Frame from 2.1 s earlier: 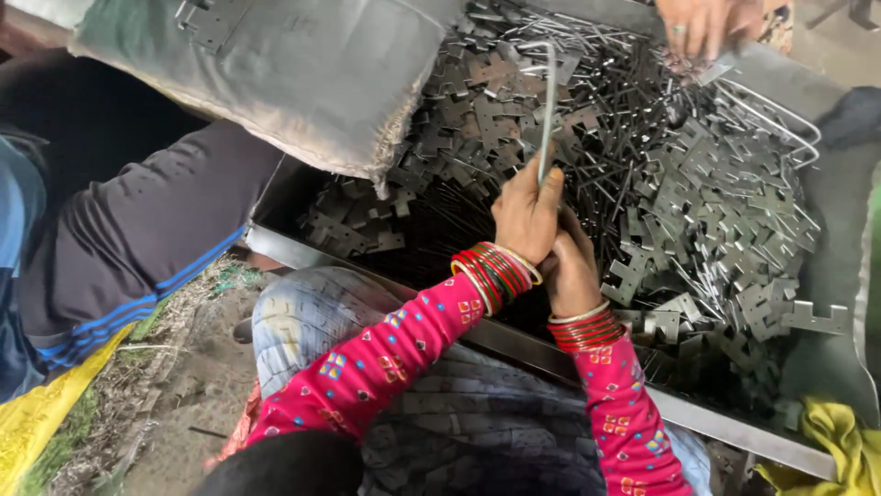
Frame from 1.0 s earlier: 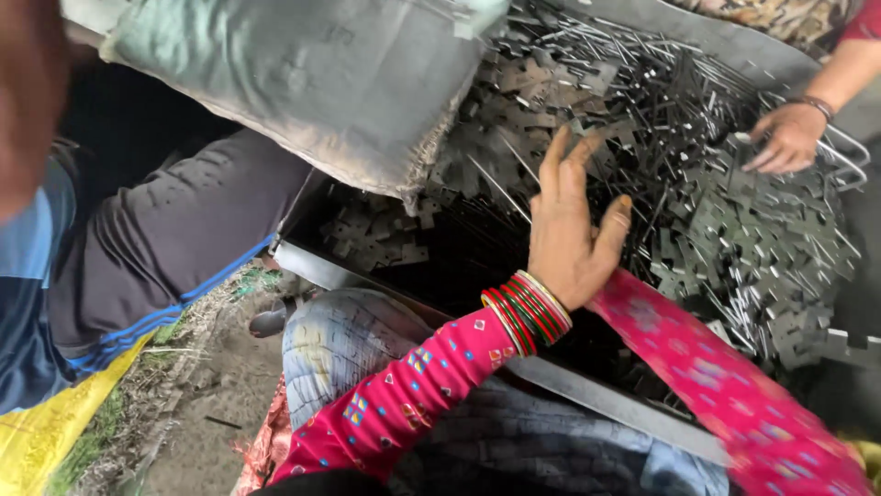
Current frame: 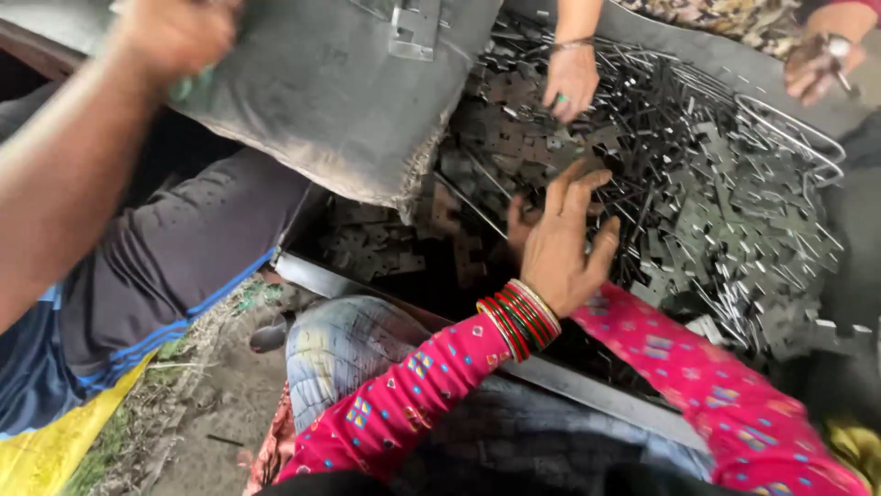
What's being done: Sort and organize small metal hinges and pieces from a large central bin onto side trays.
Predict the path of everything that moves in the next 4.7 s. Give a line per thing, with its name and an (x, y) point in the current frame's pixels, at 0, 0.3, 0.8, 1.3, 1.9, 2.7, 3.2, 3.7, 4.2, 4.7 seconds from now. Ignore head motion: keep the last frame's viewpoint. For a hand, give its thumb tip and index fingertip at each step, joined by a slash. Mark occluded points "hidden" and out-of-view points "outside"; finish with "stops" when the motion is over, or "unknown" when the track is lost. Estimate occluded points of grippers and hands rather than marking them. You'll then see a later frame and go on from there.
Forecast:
bent U-shaped metal rod: (476, 190) (479, 201) (483, 215) (486, 226) (437, 259) (642, 303) (736, 295) (825, 340) stops
three-tab steel hinge leaf: hidden hidden hidden hidden hidden hidden (638, 248) (638, 248) (638, 248) (651, 221)
left hand: (614, 221)/(605, 169) (643, 242)/(640, 190) (634, 238)/(640, 195) (640, 236)/(652, 205) (630, 238)/(638, 215) (594, 167)/(607, 154) (569, 269)/(558, 249) (553, 279)/(548, 264) (579, 250)/(576, 238) (602, 233)/(596, 175)
right hand: (591, 239)/(571, 219) (569, 297)/(559, 278) (553, 327)/(550, 310) (542, 340)/(543, 326) (522, 279)/(526, 272) (686, 350)/(670, 305) (718, 368)/(736, 344) (649, 329)/(670, 323) (667, 321)/(664, 317) (617, 312)/(630, 302)

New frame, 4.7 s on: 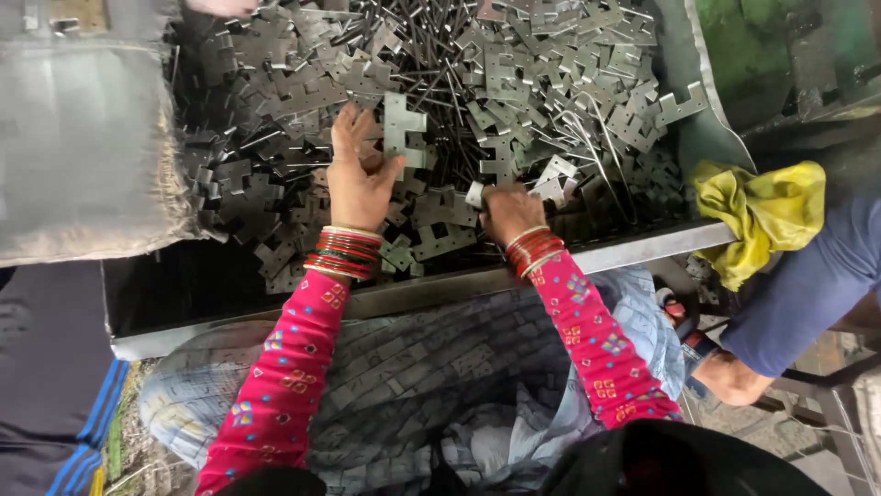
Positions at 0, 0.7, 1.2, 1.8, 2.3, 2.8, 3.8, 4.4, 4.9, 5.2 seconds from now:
three-tab steel hinge leaf: (402, 132) (422, 165) (203, 54) (14, 141) stops
notched steel hinge leaf: (478, 196) (517, 202) hidden hidden hidden hidden hidden hidden hidden hidden
three-tab steel hinge leaf: hidden hidden hidden hidden hidden (442, 192) (444, 189) (455, 185) (90, 48) outside
notched steel hinge leaf: hidden hidden hidden (512, 138) (531, 176) (479, 178) (451, 180) hidden hidden hidden
left hand: (397, 158)/(350, 105) (425, 173)/(419, 159) (209, 113)/(199, 78) (381, 184)/(366, 175) (446, 231)/(462, 207) (428, 179)/(428, 152) (443, 221)/(435, 191) (430, 213)/(441, 180) (89, 104)/(86, 95) outside
right hand: (482, 213)/(488, 197) (526, 174)/(512, 171) (478, 180)/(504, 156) (508, 159)/(510, 155) (509, 171)/(507, 167) (468, 193)/(480, 176) (466, 176)/(441, 179) (481, 152)/(490, 145) (515, 158)/(516, 154) (513, 161)/(514, 158)

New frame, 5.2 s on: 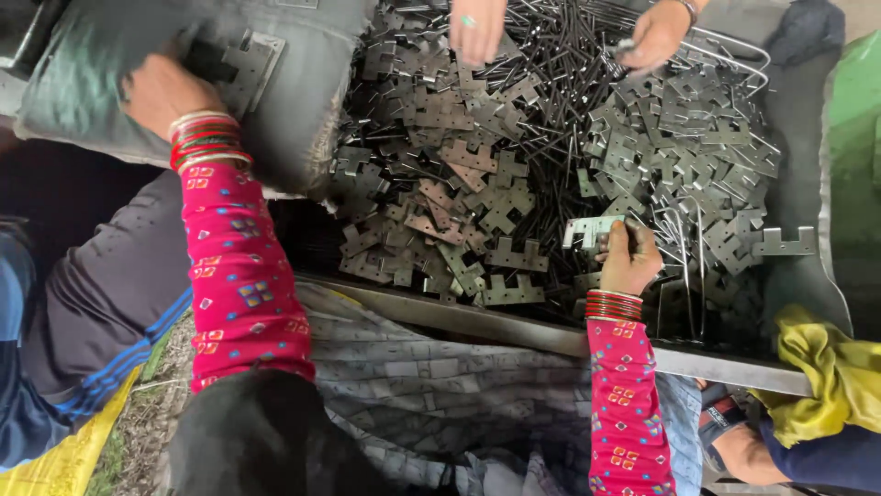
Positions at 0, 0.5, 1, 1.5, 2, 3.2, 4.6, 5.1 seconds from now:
three-tab steel hinge leaf: (207, 62) (199, 72) (189, 83) (189, 83) hidden hidden hidden hidden
notched steel hinge leaf: (592, 233) (648, 234) (559, 210) (687, 225) (557, 221) hidden hidden hidden
three-tab steel hinge leaf: hidden hidden hidden (571, 204) (557, 229) (184, 84) hidden hidden
notched steel hinge leaf: hidden hidden hidden hidden hidden (631, 232) (628, 264) (567, 243)
three-tab steel hinge leaf: hidden hidden hidden hidden hidden hidden (555, 203) (536, 189)
left hand: (169, 64)/(171, 43) (512, 220)/(505, 208) (521, 257)/(517, 254) (548, 192)/(553, 200) (555, 241)/(549, 214) (505, 220)/(504, 211) (554, 203)/(554, 204) (515, 207)/(518, 183)
right hand: (620, 224)/(620, 222) (665, 239)/(644, 219) (555, 227)/(570, 218) (662, 212)/(662, 213) (573, 215)/(551, 217) (686, 227)/(680, 214) (658, 238)/(647, 238) (548, 235)/(555, 228)

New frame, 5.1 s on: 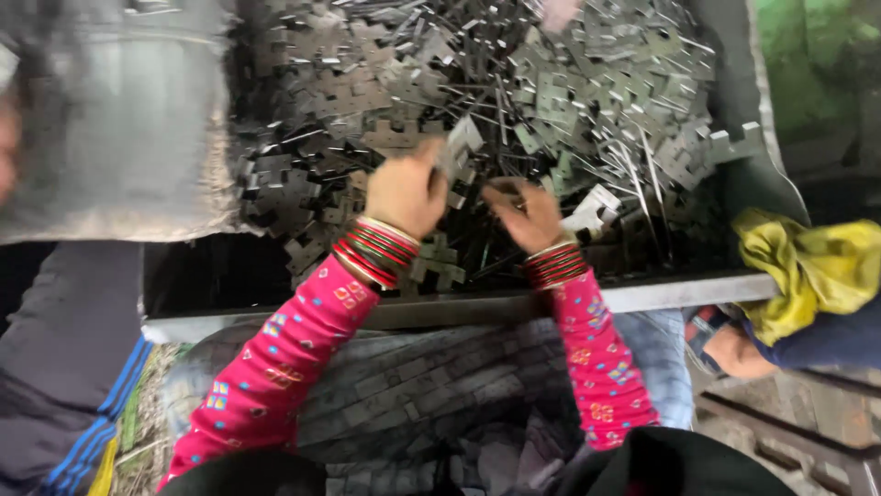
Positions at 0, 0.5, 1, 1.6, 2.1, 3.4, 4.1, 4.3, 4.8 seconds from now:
three-tab steel hinge leaf: (458, 149) (30, 114) (87, 85) hidden hidden hidden hidden hidden hidden
notched steel hinge leaf: hidden hidden (573, 164) (561, 193) (540, 190) (520, 195) hidden hidden hidden
three-tab steel hinge leaf: hidden hidden hidden hidden (485, 167) (509, 201) (125, 68) (27, 102) (78, 138)
notched steel hinge leaf: hidden hidden hidden hidden hidden hidden (530, 219) (529, 218) (566, 211)
left hand: (442, 174)/(439, 147) (83, 108)/(74, 90) (436, 211)/(431, 209) (460, 211)/(457, 203) (464, 165)/(468, 161) (518, 223)/(494, 183) (134, 96)/(125, 81) (69, 109)/(59, 96) (416, 205)/(413, 197)
right hand: (488, 193)/(495, 184) (545, 207)/(555, 184) (545, 197)/(555, 171) (602, 178)/(601, 176) (522, 199)/(537, 194) (539, 196)/(514, 194) (513, 235)/(526, 215) (518, 233)/(530, 212) (607, 190)/(604, 194)

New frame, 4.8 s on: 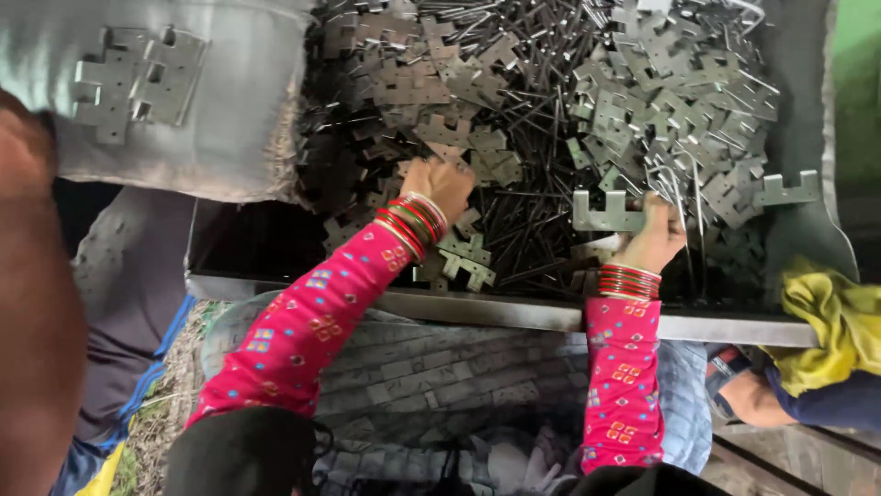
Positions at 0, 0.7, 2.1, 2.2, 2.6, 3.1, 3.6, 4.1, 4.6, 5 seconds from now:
notched steel hinge leaf: (608, 212) (524, 211) (552, 229) (582, 216) (544, 198) hidden hidden hidden hidden hidden
three-tab steel hinge leaf: hidden (490, 137) (538, 136) (539, 138) (546, 201) (506, 112) (355, 70) (213, 31) stops
notched steel hinge leaf: hidden hidden hidden hidden hidden (595, 253) (595, 253) (604, 235) (675, 242) (559, 195)
left hand: (459, 190)/(457, 182) (476, 155)/(477, 151) (520, 127)/(526, 125) (524, 135)/(527, 129) (530, 230)/(529, 200) (475, 141)/(488, 102) (256, 42)/(245, 13) (381, 60)/(354, 41) (449, 163)/(448, 141) (469, 132)/(462, 130)
right hand: (655, 196)/(650, 200) (521, 224)/(537, 216) (531, 256)/(522, 244) (564, 214)/(552, 210) (564, 202)/(541, 192) (616, 243)/(646, 237) (609, 235)/(633, 235) (626, 226)/(626, 222) (703, 228)/(679, 214) (548, 202)/(561, 189)

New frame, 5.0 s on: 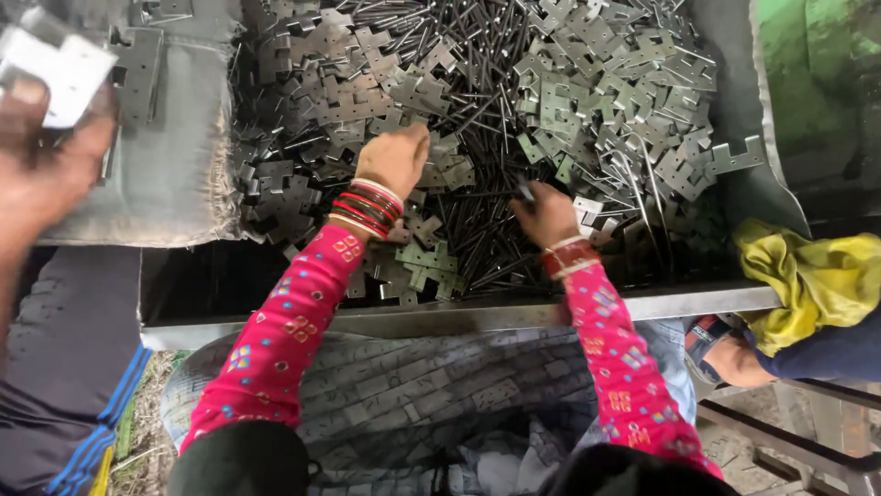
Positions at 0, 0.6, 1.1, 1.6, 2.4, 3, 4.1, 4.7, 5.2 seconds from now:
notched steel hinge leaf: (526, 193) (528, 195) (566, 216) (532, 222) hidden hidden hidden hidden hidden
three-tab steel hinge leaf: hidden (445, 127) (495, 173) (491, 167) (503, 183) (290, 43) (138, 102) stops
notched steel hinge leaf: hidden hidden hidden hidden (592, 207) (576, 213) (584, 220) (489, 226) (582, 188)
three-tab steel hinge leaf: hidden hidden hidden hidden hidden hidden (406, 134) (441, 145) (450, 155)
left hand: (426, 141)/(419, 140) (438, 143)/(424, 101) (482, 147)/(485, 155) (480, 172)/(479, 164) (484, 193)/(485, 178) (279, 97)/(273, 70) (419, 185)/(403, 164) (417, 126)/(402, 124) (451, 139)/(451, 139)
right hand: (515, 201)/(526, 187) (505, 209)/(516, 200) (565, 183)/(556, 184) (536, 195)/(514, 186) (581, 215)/(591, 198) (587, 204)/(595, 199) (619, 187)/(575, 180) (488, 245)/(493, 226) (563, 182)/(563, 182)

